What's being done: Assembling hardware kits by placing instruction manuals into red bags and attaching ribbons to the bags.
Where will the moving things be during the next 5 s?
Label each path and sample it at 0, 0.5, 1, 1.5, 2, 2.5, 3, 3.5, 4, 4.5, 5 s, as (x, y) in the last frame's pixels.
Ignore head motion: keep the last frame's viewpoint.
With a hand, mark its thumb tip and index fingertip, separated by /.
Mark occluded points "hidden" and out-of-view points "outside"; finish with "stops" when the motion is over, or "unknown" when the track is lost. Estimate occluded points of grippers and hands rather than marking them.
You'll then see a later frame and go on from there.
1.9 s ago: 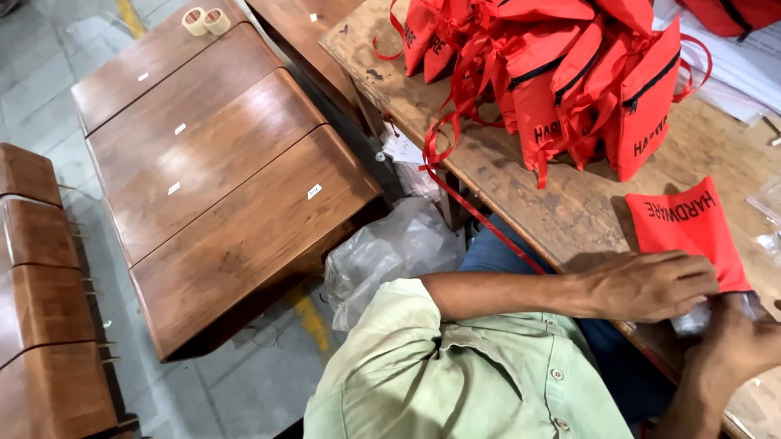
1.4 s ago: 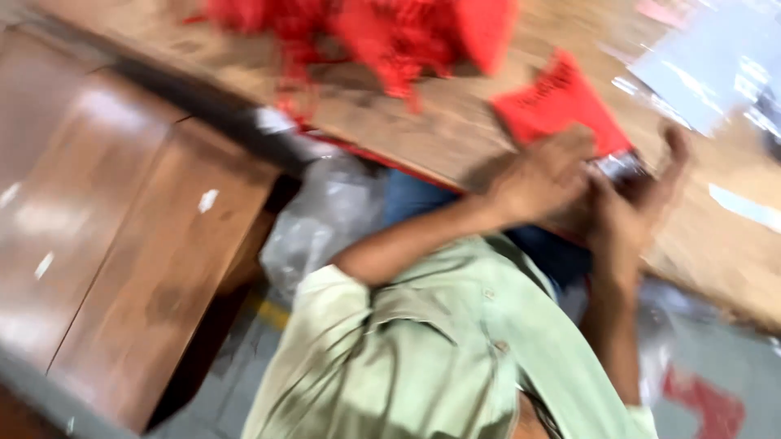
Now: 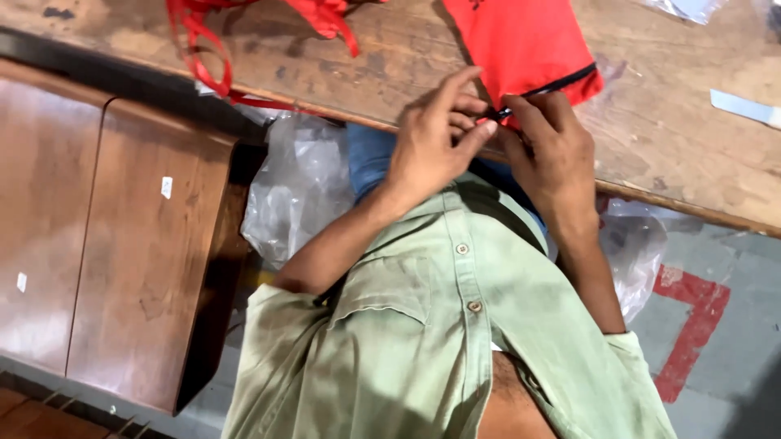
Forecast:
red HARDWARE zipper bag: (527, 51) (547, 97) (516, 32) (531, 65) (563, 77) (563, 77) (563, 77) (561, 90) (564, 87) (566, 84) (564, 93)
red ribbon: (256, 102) (256, 102) (256, 102) (256, 102) (314, 121) (408, 140) (410, 129) (439, 124) (438, 120) (431, 121) (439, 125)
left hand: (489, 119)/(476, 63) (515, 125)/(508, 86) (526, 117)/(522, 84) (482, 130)/(468, 94) (462, 163)/(466, 151) (502, 178)/(503, 184) (496, 127)/(491, 119) (532, 156)/(539, 145) (524, 172)/(542, 157) (524, 179)/(539, 164) (531, 183)/(540, 166)
right hand: (507, 132)/(511, 101) (548, 100)/(549, 98) (511, 117)/(516, 114) (671, 68)/(671, 90) (713, 95)/(688, 120) (524, 202)/(527, 177) (556, 170)/(542, 169) (583, 143)/(566, 146) (572, 155)/(557, 157) stops

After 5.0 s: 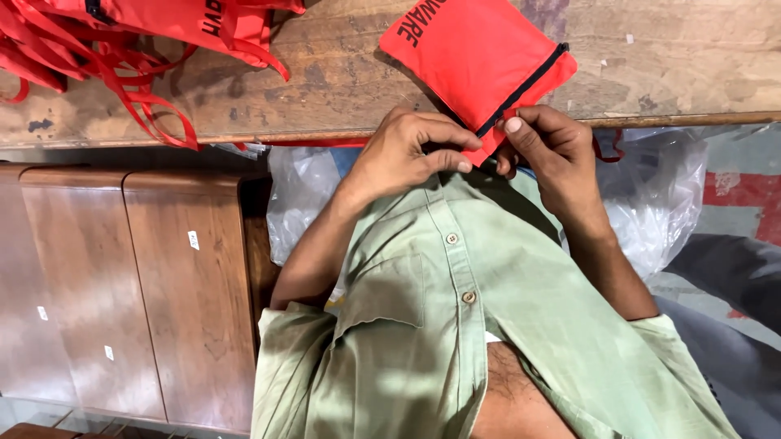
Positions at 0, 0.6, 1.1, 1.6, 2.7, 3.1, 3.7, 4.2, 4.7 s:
red HARDWARE zipper bag: (478, 61) (482, 66) (480, 67) (483, 73) (487, 73) (484, 75) (485, 68) (484, 54) (440, 42)
red ribbon: (336, 143) (343, 142) (349, 171) (345, 179) (346, 173) (343, 170) (332, 170) (327, 159) (275, 181)
left hand: (469, 165)/(476, 145) (471, 169)/(480, 150) (468, 163)/(476, 145) (469, 164)/(475, 148) (462, 163)/(471, 148) (458, 159)/(470, 140) (457, 131)/(451, 112) (457, 148)/(438, 117) (417, 156)/(416, 152)
right hand: (515, 124)/(502, 126) (514, 127)/(502, 127) (499, 178)/(486, 188) (486, 172)/(474, 186) (487, 179)/(472, 192) (485, 174)/(473, 186) (475, 176)/(469, 174) (464, 151)/(466, 128) (452, 118)/(441, 110)

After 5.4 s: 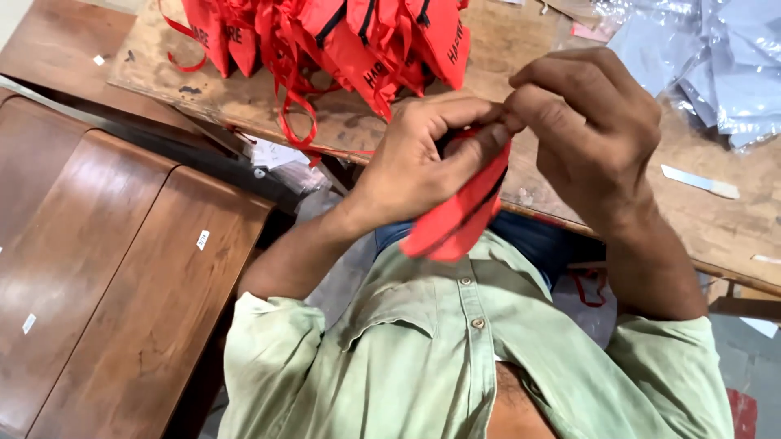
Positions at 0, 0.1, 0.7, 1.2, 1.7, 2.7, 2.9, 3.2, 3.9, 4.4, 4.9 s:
red HARDWARE zipper bag: (461, 201) (453, 221) (493, 160) (486, 170) (468, 173) (475, 174) (472, 172) (499, 202) (506, 198) (511, 194) (526, 192)
red ribbon: (360, 154) (476, 122) (355, 155) (360, 153) (348, 159) (493, 123) (354, 159) (468, 154) (505, 143) (385, 149) (385, 162)
left hand: (498, 124)/(510, 111) (506, 132)/(503, 118) (484, 132)/(490, 100) (470, 129)/(510, 91) (483, 114)/(486, 120) (474, 130)/(470, 134) (479, 117)/(492, 132) (506, 163)/(512, 162) (495, 163)/(504, 137) (495, 166)/(513, 138) (503, 156)/(510, 162)
right hand: (518, 101)/(517, 95) (527, 89)/(523, 86) (496, 88)/(507, 90) (524, 86)/(511, 106) (483, 119)/(493, 114) (534, 104)/(536, 109) (511, 153)/(504, 148) (513, 129)/(515, 126) (516, 141)/(506, 129) (519, 143)/(507, 137) (531, 154)/(531, 128)

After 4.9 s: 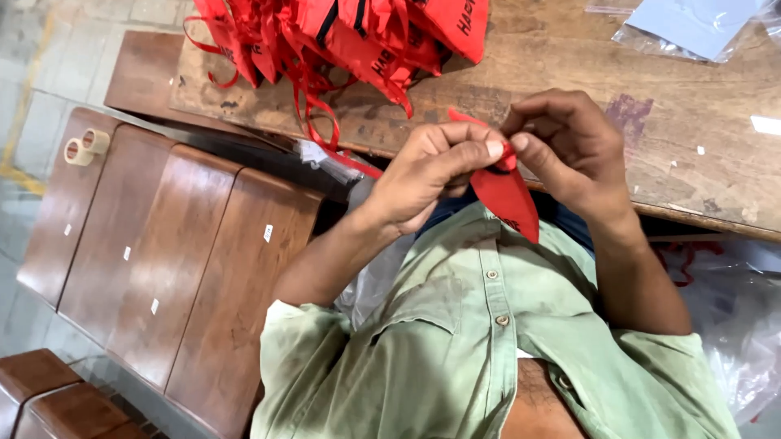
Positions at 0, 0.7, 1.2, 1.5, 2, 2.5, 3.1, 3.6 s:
red HARDWARE zipper bag: (504, 189) (476, 188) (473, 204) (472, 192) (569, 74) hidden hidden (527, 72)
red ribbon: (364, 167) (365, 179) (372, 194) (504, 160) (485, 137) (496, 159) (462, 173) (414, 183)
small knife with taped handle: (766, 126) (766, 126) (766, 126) (766, 126) (766, 126) (766, 126) (668, 165) (394, 217)
left hand: (488, 147)/(499, 151) (493, 155)/(510, 147) (495, 165)/(508, 160) (486, 154)/(493, 151) (455, 176)/(461, 174) (451, 195)/(451, 190) (427, 215)/(424, 208) (370, 224)/(366, 219)
right hand: (516, 142)/(515, 113) (513, 152)/(518, 141) (525, 168)/(530, 171) (543, 180)/(545, 191) (610, 85)/(619, 79) unknown

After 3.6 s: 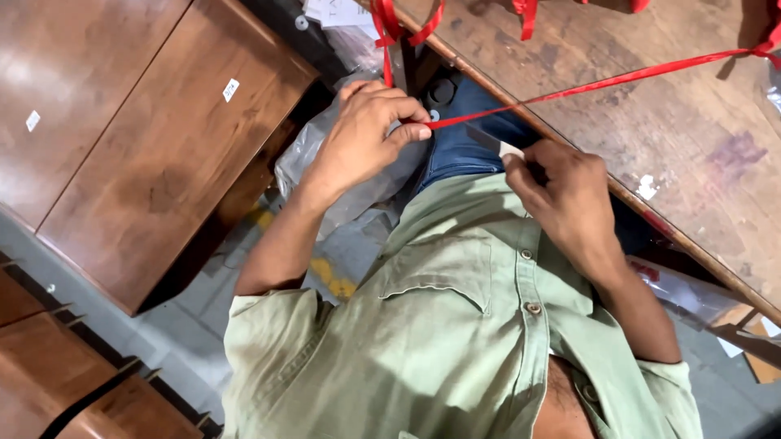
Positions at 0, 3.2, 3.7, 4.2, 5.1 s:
red ribbon: (512, 106) (413, 63) (427, 69) (375, 79) (340, 85)
small knife with taped handle: (494, 145) (637, 160) stops
red HARDWARE zipper bag: hidden outside outside outside (648, 33)
left hand: (430, 135)/(424, 125) (455, 147)/(461, 144) (463, 144)/(469, 135) (411, 145)/(420, 137) (382, 134)/(386, 135)
right hand: (509, 163)/(525, 172) outside unknown

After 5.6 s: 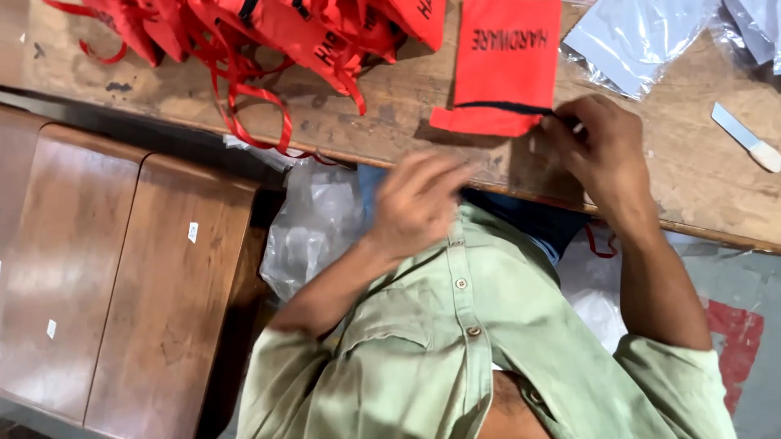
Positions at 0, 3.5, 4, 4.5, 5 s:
red HARDWARE zipper bag: (504, 63) (582, 19) stops
white sheet in plastic sleeve: (635, 37) (531, 108) (512, 120) (540, 157) (551, 169)
instruction manual in plastic sleeve: hidden (717, 68) (523, 104) (540, 150) (545, 171)
left hand: (446, 194)/(474, 162) (510, 120)/(512, 80) (518, 121)/(507, 85) (521, 133)/(529, 110) (514, 174)/(504, 176)
right hand: (547, 122)/(556, 115) outside/(712, 14) (552, 48)/(556, 47) (574, 131)/(567, 118) (565, 221)/(564, 170)

